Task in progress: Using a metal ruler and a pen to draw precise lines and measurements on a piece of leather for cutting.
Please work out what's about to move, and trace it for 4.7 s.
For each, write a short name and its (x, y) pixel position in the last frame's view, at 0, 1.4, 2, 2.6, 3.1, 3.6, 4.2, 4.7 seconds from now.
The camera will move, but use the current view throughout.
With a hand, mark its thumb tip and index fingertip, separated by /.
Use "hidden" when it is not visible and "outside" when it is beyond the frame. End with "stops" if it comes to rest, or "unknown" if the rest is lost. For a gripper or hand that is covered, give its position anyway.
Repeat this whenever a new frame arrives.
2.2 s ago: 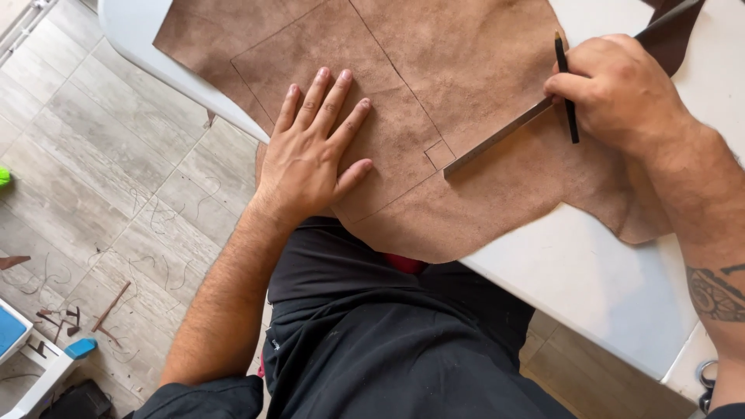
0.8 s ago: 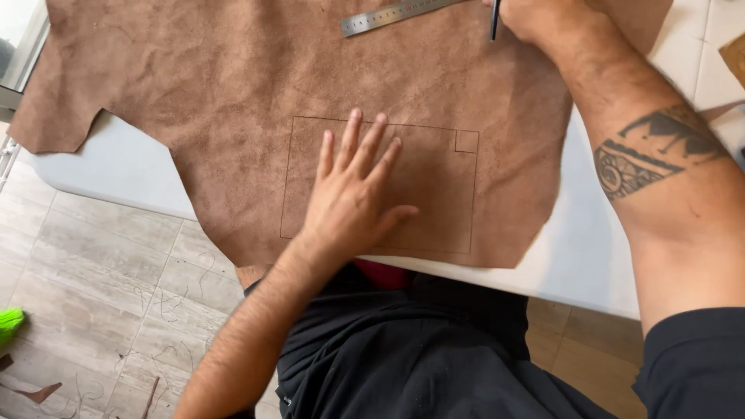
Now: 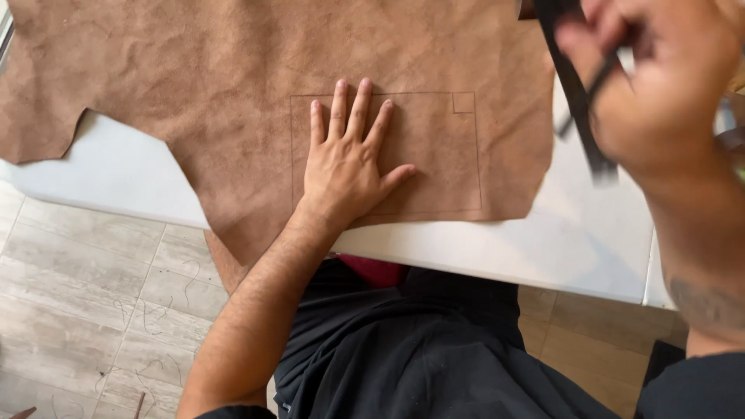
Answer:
brown leather hide: (274, 76) (286, 103) (312, 94) (339, 107) stops
metal ruler: (565, 58) (522, 320) (496, 296) (492, 305) (483, 293) stops
black pen: (591, 88) (567, 349) (531, 347) (510, 359) (505, 356) stops
left hand: (419, 171)/(389, 101) (449, 193)/(435, 133) (462, 205)/(479, 149) (460, 207)/(467, 190) (469, 208)/(475, 204) (470, 202)/(475, 204) stops
right hand: (566, 57)/(612, 84) (533, 345)/(557, 354) (499, 340)/(526, 360) (491, 345)/(506, 370) (489, 339)/(501, 366) stops

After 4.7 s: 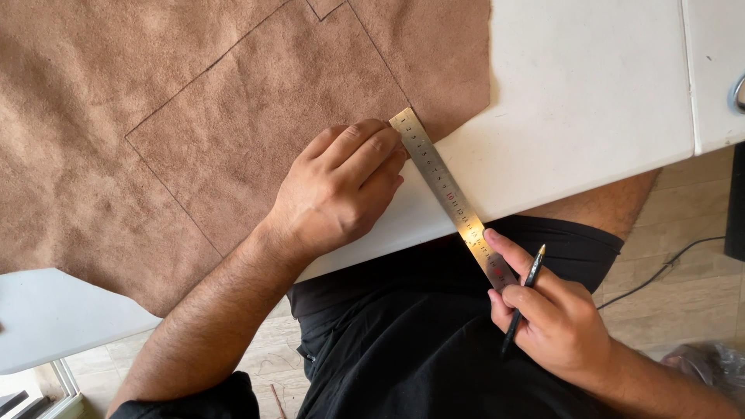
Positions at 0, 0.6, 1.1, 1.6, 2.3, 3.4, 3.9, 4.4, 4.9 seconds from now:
black pen: (523, 300) (523, 300) (522, 298) (521, 299) (526, 298) (588, 86) (493, 30) (490, 42) (485, 43)
left hand: (394, 153)/(397, 156) (393, 155)/(399, 153) (391, 155)/(400, 151) (430, 223)/(440, 205) (508, 241)/(553, 199) (503, 233)/(561, 193) (507, 259)/(558, 189) (508, 248)/(556, 192) (508, 250)/(557, 191)
right hand: (499, 286)/(519, 309) (499, 284)/(518, 307) (499, 283)/(520, 306) (498, 283)/(519, 305) (495, 287)/(512, 299) (526, 93)/(523, 86) (429, 63)/(427, 71) (425, 69)/(428, 76) (421, 73)/(427, 78)

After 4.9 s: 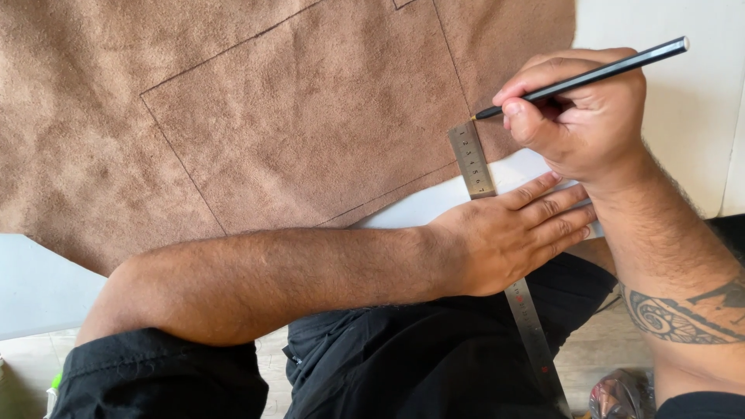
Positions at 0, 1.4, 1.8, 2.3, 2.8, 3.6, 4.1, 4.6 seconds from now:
brown leather hide: (219, 97) (219, 97) (219, 97) (219, 97) (219, 97) (173, 140) (198, 174) (198, 174)
metal ruler: (508, 263) (510, 265) (508, 261) (533, 275) (716, 180) (537, 142) (537, 140) (532, 154)
black pen: (580, 78) (553, 93) (581, 73) (656, 342) outside (673, 113) (666, 122) (663, 133)
left hand: (527, 280)/(588, 232) (534, 265)/(587, 234) (531, 265)/(588, 233) (563, 270)/(555, 250) (454, 250)/(444, 153) (246, 261)/(183, 149) (472, 303)/(467, 242) (478, 249)/(492, 198)
right hand: (503, 94)/(500, 98) (477, 109)/(474, 108) (503, 89)/(497, 97) (600, 335)/(601, 298) (701, 271)/(726, 237) (607, 146)/(610, 98) (610, 141)/(609, 102) (610, 146)/(609, 111)

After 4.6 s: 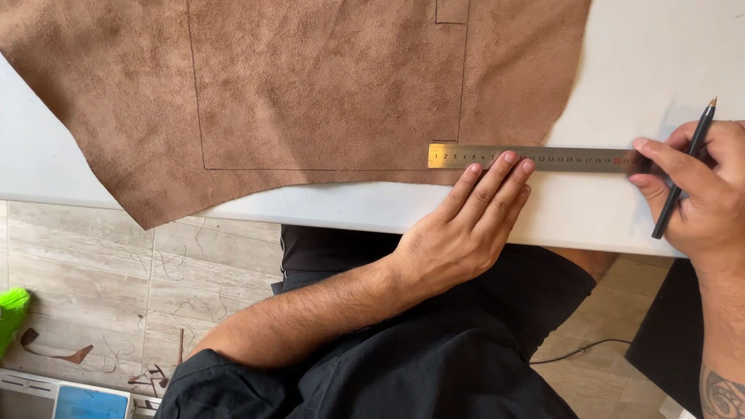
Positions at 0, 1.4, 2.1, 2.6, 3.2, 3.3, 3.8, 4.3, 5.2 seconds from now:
metal ruler: (570, 158) (568, 159) (568, 157) (588, 160) stops
black pen: (684, 169) (695, 171) (711, 163) (512, 150) (488, 132) (486, 131) (495, 121) (494, 128) (506, 122)
left hand: (508, 226)/(530, 184) (508, 223)/(529, 182) (510, 221)/(531, 181) (500, 216)/(516, 179) (500, 220)/(515, 191) (500, 221)/(515, 191) (499, 216)/(514, 187) stops
right hand: (635, 172)/(641, 141) (639, 167)/(647, 149) (689, 182)/(663, 128) (442, 151)/(443, 146) (432, 151)/(438, 150) (431, 151)/(437, 150) (436, 132)/(444, 139) (434, 136)/(443, 140) (445, 131)/(449, 138)

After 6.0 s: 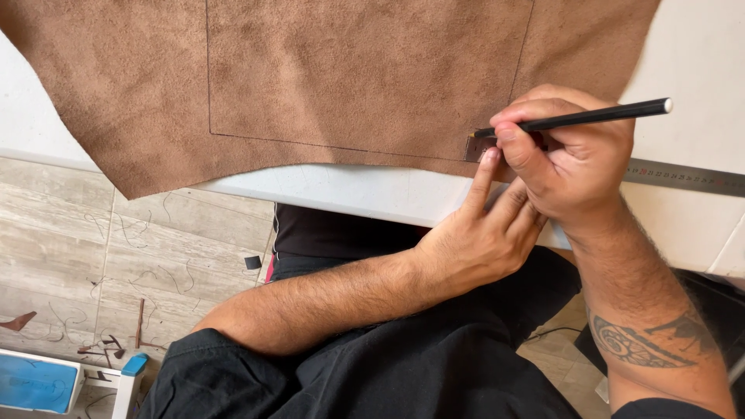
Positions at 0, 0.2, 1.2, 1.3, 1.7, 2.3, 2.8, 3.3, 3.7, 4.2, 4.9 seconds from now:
metal ruler: (631, 171) (615, 167) (614, 161) (613, 161) (613, 162) (614, 162) (612, 161) (611, 162) (620, 161) (646, 164) (645, 164)
black pen: (574, 119) (657, 122) (665, 182) (664, 182) (664, 183) (662, 184) (662, 186) (662, 185) (650, 167) (572, 99) (564, 106)
left hand: (533, 221)/(553, 189) (539, 228)/(563, 188) (541, 227)/(573, 181) (541, 227)/(573, 181) (541, 225)/(572, 181) (544, 224)/(570, 181) (542, 223)/(570, 180) (543, 223)/(569, 180) (545, 223)/(568, 180) (539, 220)/(563, 183) (538, 221)/(561, 186)
right hand: (503, 114)/(500, 124) (613, 111)/(603, 101) (617, 163)/(640, 158) (617, 162)/(639, 159) (617, 165)/(638, 162) (617, 163)/(639, 167) (622, 165)/(640, 169) (624, 165)/(639, 166) (584, 148)/(565, 124) (495, 116)/(491, 116) (489, 117)/(487, 119)

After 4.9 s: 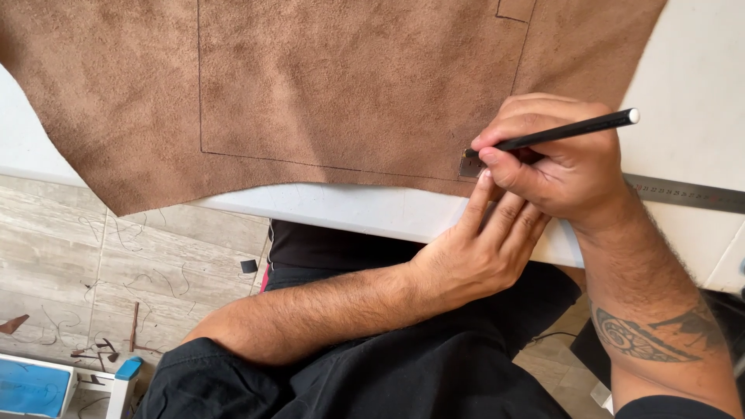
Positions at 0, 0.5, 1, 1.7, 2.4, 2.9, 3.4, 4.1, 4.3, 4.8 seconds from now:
brown leather hide: (291, 80) (291, 80) (291, 80) (291, 80) (283, 25) outside (355, 3) (348, 32) stops
metal ruler: (634, 187) (636, 189) (632, 188) (615, 187) (692, 175) outside (625, 272) (504, 265) stops
black pen: (554, 133) (571, 128) (563, 130) (695, 216) (744, 236) (711, 314) (646, 345) (538, 334) (541, 339) (535, 348)
left hand: (530, 240)/(553, 205) (532, 240)/(554, 203) (532, 239)/(554, 204) (540, 242)/(564, 201) (355, 158)/(342, 72) (450, 136)/(434, 22) (483, 114)/(547, 65) (479, 198)/(484, 104) (474, 200)/(483, 106) (474, 206)/(476, 109)
right hand: (480, 142)/(479, 142) (496, 134)/(491, 135) (493, 137)/(490, 137) (694, 193)/(689, 186) (733, 190)/outside (737, 265)/(716, 265) (611, 318)/(638, 296) (507, 324)/(527, 299) (510, 328)/(527, 305) (509, 331)/(525, 312)

